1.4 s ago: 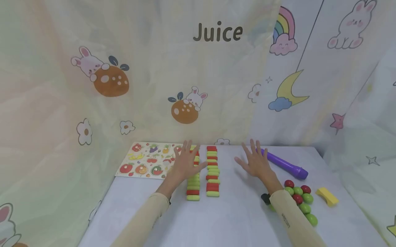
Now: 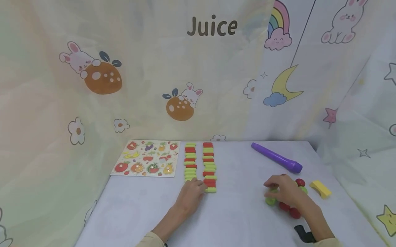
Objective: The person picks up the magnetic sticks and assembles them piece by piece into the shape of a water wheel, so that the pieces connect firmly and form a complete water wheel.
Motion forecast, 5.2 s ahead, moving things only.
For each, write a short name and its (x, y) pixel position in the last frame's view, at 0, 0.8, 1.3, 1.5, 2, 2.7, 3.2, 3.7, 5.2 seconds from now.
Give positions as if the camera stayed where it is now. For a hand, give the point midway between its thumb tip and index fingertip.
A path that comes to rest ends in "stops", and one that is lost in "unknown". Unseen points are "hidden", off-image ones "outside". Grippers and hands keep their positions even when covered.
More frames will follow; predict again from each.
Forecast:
green magnetic ball: (270, 200) (267, 200) (262, 201) (259, 201) (239, 198) (235, 193) (237, 192) (237, 192) (234, 194)
green magnetic stick: (211, 190) (212, 191) (212, 191) (213, 193) (222, 197) (226, 193) (228, 189) (228, 186) (229, 184)
red magnetic stick: (210, 185) (210, 185) (210, 185) (210, 185) (210, 185) (210, 185) (210, 185) (213, 187) (222, 192)
left hand: (208, 193) (210, 194) (211, 193) (211, 193) (219, 196) (221, 191) (209, 186) (214, 189) (211, 183)
right hand: (266, 193) (267, 204) (262, 204) (259, 204) (240, 197) (236, 193) (237, 192) (238, 193) (239, 187)

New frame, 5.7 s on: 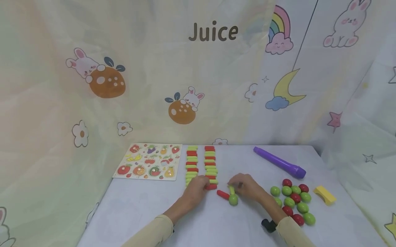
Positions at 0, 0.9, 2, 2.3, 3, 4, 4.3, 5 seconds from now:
green magnetic ball: (233, 200) (229, 201) (229, 199) (229, 198) (227, 197) stops
green magnetic stick: (232, 191) (235, 195) (240, 199) (240, 199) (238, 199) (237, 204) (234, 206) (233, 206)
red magnetic stick: (223, 195) (225, 190) (233, 189) (233, 190) (233, 190) (236, 194) stops
red magnetic stick: (211, 187) (218, 196) (221, 190) (222, 189) (221, 188) (225, 187) (228, 187) (229, 186)
green magnetic stick: (213, 182) (213, 182) (214, 182) (214, 183) (215, 191) (217, 193) (219, 190) (220, 187)
left hand: (212, 190) (217, 196) (215, 185) (213, 184) (212, 190) (209, 179) (209, 180) (209, 183)
right hand: (232, 188) (239, 195) (244, 201) (243, 202) (242, 203) (239, 208) (239, 204) (238, 199)

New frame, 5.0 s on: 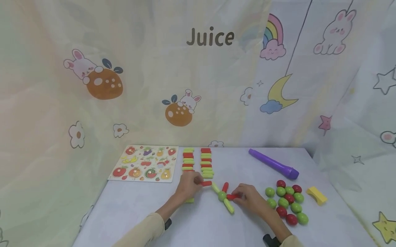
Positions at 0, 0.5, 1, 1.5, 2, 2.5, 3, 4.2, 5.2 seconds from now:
green magnetic stick: (229, 207) (225, 204) (224, 203) (224, 200) (222, 200) (222, 200) (222, 199) (217, 198) hidden
red magnetic stick: (225, 187) (226, 186) (227, 187) (230, 186) (232, 187) (232, 187) (232, 187) (232, 188) (233, 191)
green magnetic stick: (216, 188) (215, 185) (217, 184) (220, 181) (222, 180) (223, 180) (222, 180) (224, 181) (227, 182)
red magnetic stick: (207, 184) (211, 193) (211, 191) (213, 187) (214, 185) (215, 185) (215, 184) (214, 183) (216, 180)
green magnetic stick: (208, 176) (208, 176) (208, 176) (208, 175) (209, 176) (210, 176) (205, 182) (214, 190) hidden
green magnetic ball: (272, 204) (272, 204) (272, 204) (272, 204) (272, 204) (272, 204) (272, 204) hidden (256, 199)
left hand: (205, 184) (211, 194) (210, 190) (204, 176) (207, 179) (208, 178) (204, 183) (219, 192) (228, 196)
right hand: (234, 200) (233, 200) (232, 200) (234, 198) (234, 200) (233, 201) (233, 201) (243, 201) (257, 201)

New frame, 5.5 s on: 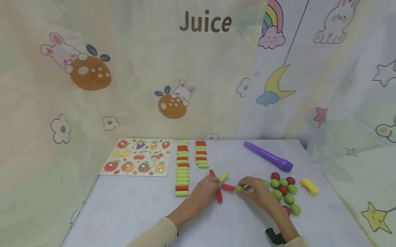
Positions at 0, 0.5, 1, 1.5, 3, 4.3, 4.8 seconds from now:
red magnetic stick: (228, 187) (228, 188) (227, 192) (225, 193) (223, 194) (214, 192) (214, 192)
green magnetic stick: (224, 176) (224, 177) (226, 180) (228, 182) (230, 186) (225, 192) (225, 192)
red magnetic stick: (213, 174) (214, 175) (217, 174) (220, 175) (224, 177) (229, 183) (229, 184)
green magnetic stick: hidden (212, 187) (211, 185) (212, 183) hidden (215, 173) (216, 174)
green magnetic ball: (239, 189) (238, 191) (236, 199) (233, 203) (227, 205) (209, 202) (209, 202)
green magnetic ball: (266, 183) (266, 183) (264, 184) (254, 185) (240, 188) (233, 203) (232, 203)
green magnetic ball: (277, 194) (277, 194) (277, 194) (277, 194) (277, 194) (275, 193) (247, 187)
left hand: (223, 190) (218, 188) stops
right hand: (241, 190) (240, 192) (264, 184) (255, 185) (242, 189) (271, 195) (247, 184)

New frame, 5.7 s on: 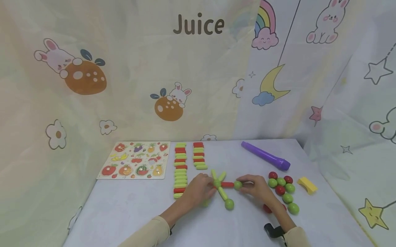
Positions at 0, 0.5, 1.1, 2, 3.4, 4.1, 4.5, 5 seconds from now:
green magnetic stick: (222, 176) (218, 175) (222, 175) (226, 181) (230, 183) stops
red magnetic stick: hidden (209, 179) (212, 176) (216, 180) (222, 177) stops
red magnetic stick: (212, 191) (211, 190) (212, 187) (213, 190) (212, 180) stops
green magnetic stick: (223, 193) (221, 196) (218, 195) (217, 199) (213, 190) stops
red magnetic stick: (228, 185) (229, 188) (228, 191) (228, 198) (222, 197) stops
green magnetic stick: (214, 175) (226, 179) (228, 181) (231, 188) (230, 192) stops
green magnetic ball: (205, 204) hidden hidden hidden (204, 175) stops
green magnetic ball: (229, 204) (224, 207) (218, 206) (214, 210) hidden hidden hidden hidden
green magnetic ball: (238, 185) (239, 192) (238, 197) (237, 208) (224, 209) stops
red magnetic ball: (267, 209) (267, 209) (268, 205) (242, 188) (240, 198) stops
red magnetic ball: (283, 209) (283, 209) (283, 209) (283, 209) hidden (278, 204) (275, 205) (245, 186)
right hand: (240, 186) (243, 193) (266, 207) (241, 188) (255, 195) (271, 206) (274, 208) (246, 188)

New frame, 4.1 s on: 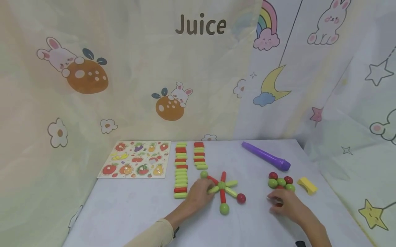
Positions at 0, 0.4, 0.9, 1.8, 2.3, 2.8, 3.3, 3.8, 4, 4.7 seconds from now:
green magnetic stick: (231, 184) (232, 184) (232, 185) (234, 190) (233, 190) (233, 190) (233, 191) (233, 191) (234, 191) hidden
red magnetic stick: (223, 176) (224, 176) (224, 177) (228, 181) (229, 180) (228, 181) (229, 181) (230, 182) (230, 182) hidden
green magnetic ball: (224, 209) (224, 208) (223, 208) (217, 209) hidden hidden hidden hidden hidden (214, 209)
red magnetic ball: (241, 198) (241, 198) (241, 200) (238, 206) stops
red magnetic ball: (278, 204) (276, 205) (246, 186) (244, 191) (245, 192) (244, 192) (244, 193) (244, 193) (245, 194) hidden
green magnetic ball: (272, 183) (272, 183) (272, 183) (272, 183) (271, 183) (247, 179) (233, 174) (236, 175) (237, 176) hidden
left hand: (218, 192) (218, 192) (218, 191) (224, 192) (225, 197) (225, 198) (223, 198) (224, 198) (225, 198) (201, 168)
right hand: (271, 206) (274, 208) (246, 188) (259, 184) (271, 184) (249, 180) (235, 174) (237, 176) (238, 175) (222, 189)

